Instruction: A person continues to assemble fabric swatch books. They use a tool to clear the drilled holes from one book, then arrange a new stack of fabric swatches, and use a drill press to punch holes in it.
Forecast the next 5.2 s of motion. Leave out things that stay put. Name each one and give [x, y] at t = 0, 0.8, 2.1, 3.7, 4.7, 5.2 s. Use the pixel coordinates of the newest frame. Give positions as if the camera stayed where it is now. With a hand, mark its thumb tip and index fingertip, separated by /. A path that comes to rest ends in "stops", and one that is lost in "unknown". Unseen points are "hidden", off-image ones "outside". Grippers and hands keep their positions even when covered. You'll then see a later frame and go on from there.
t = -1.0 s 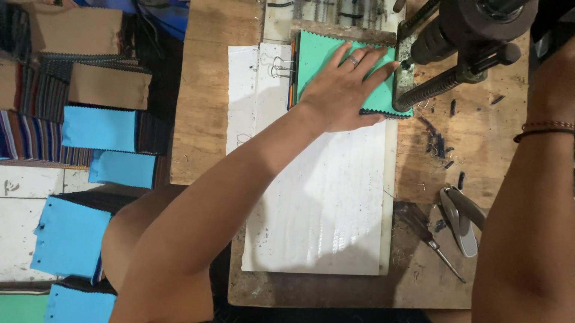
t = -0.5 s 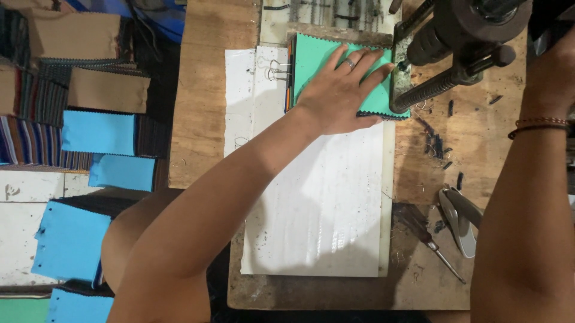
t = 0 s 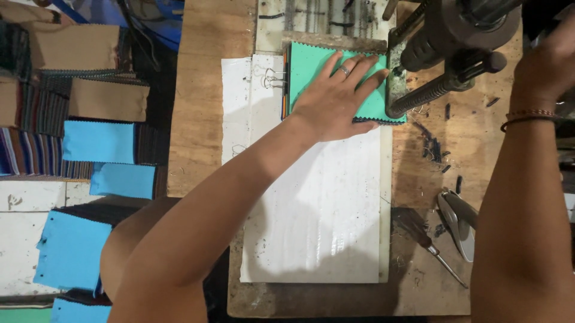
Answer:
green-covered fabric swatch book with binder clip: [342, 84] [347, 89] [347, 92] [331, 77] [330, 67] [347, 137]
left hand: [379, 125]/[384, 71] [383, 129]/[387, 76] [385, 132]/[389, 77] [271, 76]/[261, 76] [292, 67]/[264, 75] [333, 181]/[324, 190]
right hand: [561, 9]/[562, 10] outside/[572, 44] outside/[568, 29] unknown

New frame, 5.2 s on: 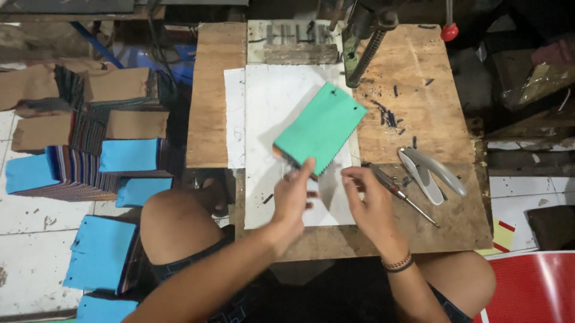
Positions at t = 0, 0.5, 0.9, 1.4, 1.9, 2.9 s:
green-covered fabric swatch book with binder clip: [321, 128] [328, 169] [328, 177] [327, 183] [327, 196] [327, 199]
dark-handled screwdriver: [398, 192] [398, 192] [393, 185] [448, 154] [372, 166] hidden
left hand: [313, 162]/[311, 177] [323, 169]/[309, 150] [334, 145]/[306, 134] [327, 138]/[305, 125] [328, 151]/[311, 134] [325, 157]/[308, 137]
right hand: [346, 180]/[345, 172] [356, 178]/[363, 156] [397, 204]/[402, 178] [432, 162]/[460, 138] [364, 177]/[378, 156] [388, 182]/[392, 161]

